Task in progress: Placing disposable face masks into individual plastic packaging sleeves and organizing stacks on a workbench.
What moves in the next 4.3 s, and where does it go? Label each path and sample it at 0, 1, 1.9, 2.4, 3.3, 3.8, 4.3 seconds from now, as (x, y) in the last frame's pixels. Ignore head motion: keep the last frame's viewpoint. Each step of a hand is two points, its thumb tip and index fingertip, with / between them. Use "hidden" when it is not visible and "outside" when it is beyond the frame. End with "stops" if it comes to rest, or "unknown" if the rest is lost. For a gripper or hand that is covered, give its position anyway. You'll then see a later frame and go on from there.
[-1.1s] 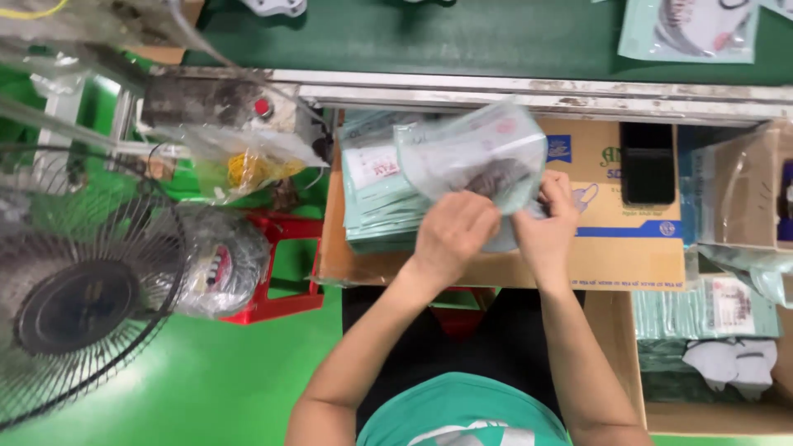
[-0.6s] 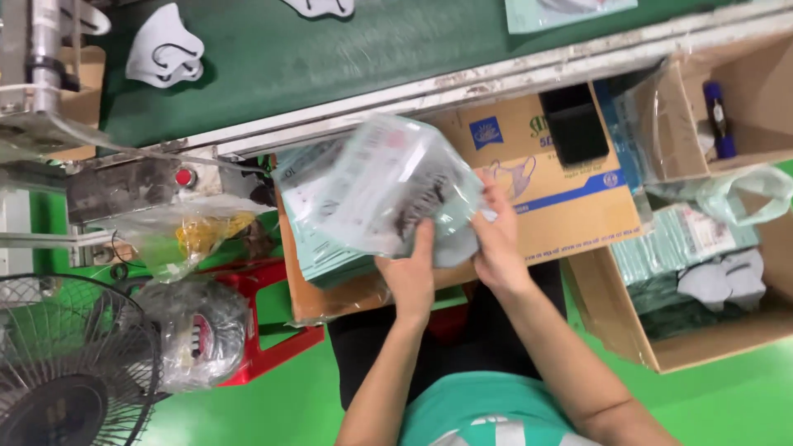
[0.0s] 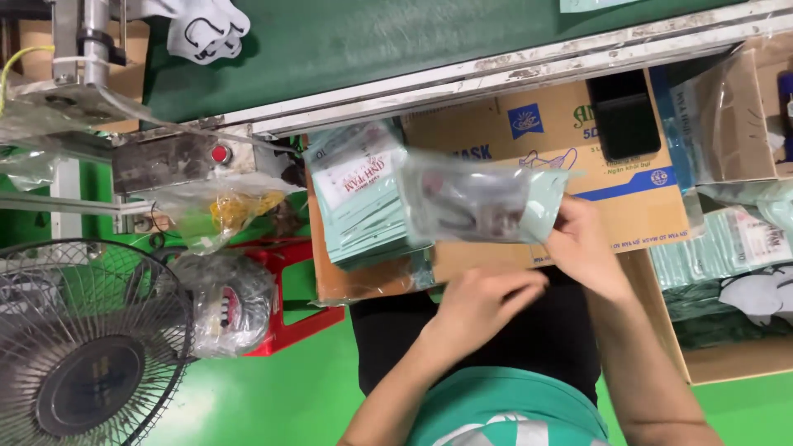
mint-green clear plastic sleeve: (483, 201) (538, 248) (520, 231) outside hidden hidden hidden
small bundle of folded face masks: (468, 204) (532, 263) (517, 246) outside hidden hidden hidden
stack of white masks with black loops: (204, 30) (204, 30) (204, 30) (204, 30) (204, 30) outside (346, 167)
left hand: (535, 287)/(535, 272) (496, 237)/(495, 229) (502, 227)/(497, 218) (514, 227)/(518, 202) (516, 256)/(523, 240) (454, 244)/(454, 221) (390, 163)/(362, 133)
right hand: (530, 215)/(518, 198) (580, 207)/(578, 204) (536, 236)/(531, 221) outside unknown

